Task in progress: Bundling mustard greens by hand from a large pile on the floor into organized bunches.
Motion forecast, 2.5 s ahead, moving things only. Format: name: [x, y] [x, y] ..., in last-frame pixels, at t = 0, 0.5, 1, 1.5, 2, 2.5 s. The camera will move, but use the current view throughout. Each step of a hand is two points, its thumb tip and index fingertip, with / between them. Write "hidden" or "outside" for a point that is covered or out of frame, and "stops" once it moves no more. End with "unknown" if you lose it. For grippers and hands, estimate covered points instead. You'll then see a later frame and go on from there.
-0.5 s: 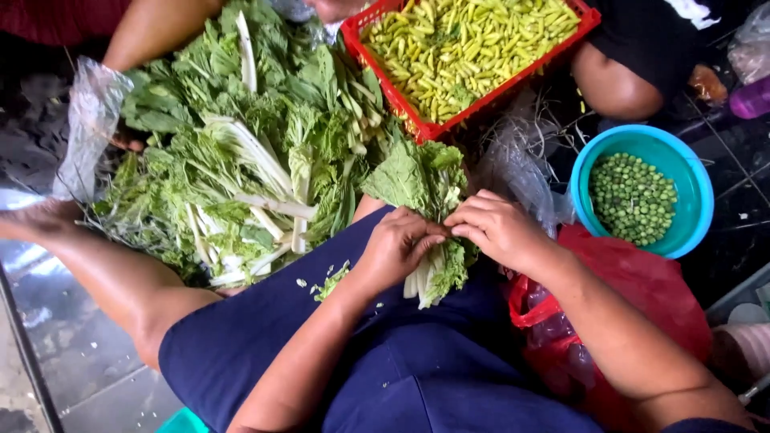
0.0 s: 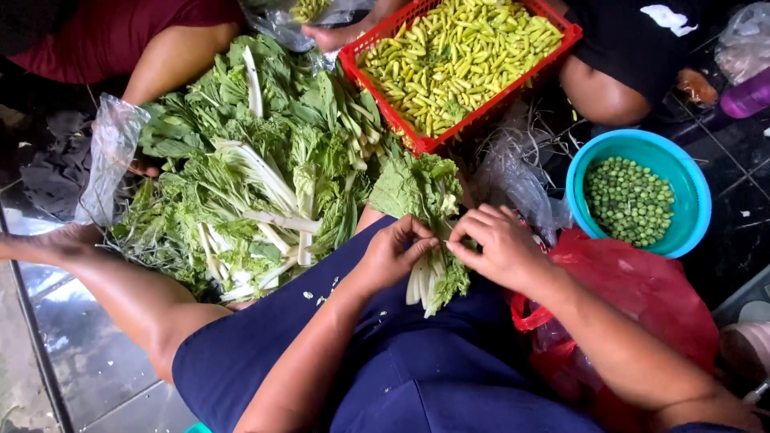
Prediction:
left hand: [437, 244]/[432, 240] [443, 256]/[438, 253] [436, 258]/[433, 259] [425, 246]/[423, 242] [439, 247]/[427, 251] [433, 239]/[434, 236]
right hand: [450, 244]/[457, 241] [450, 238]/[440, 236] [446, 245]/[452, 242] [462, 239]/[468, 237] [430, 230]/[438, 227] [439, 226]/[445, 225]

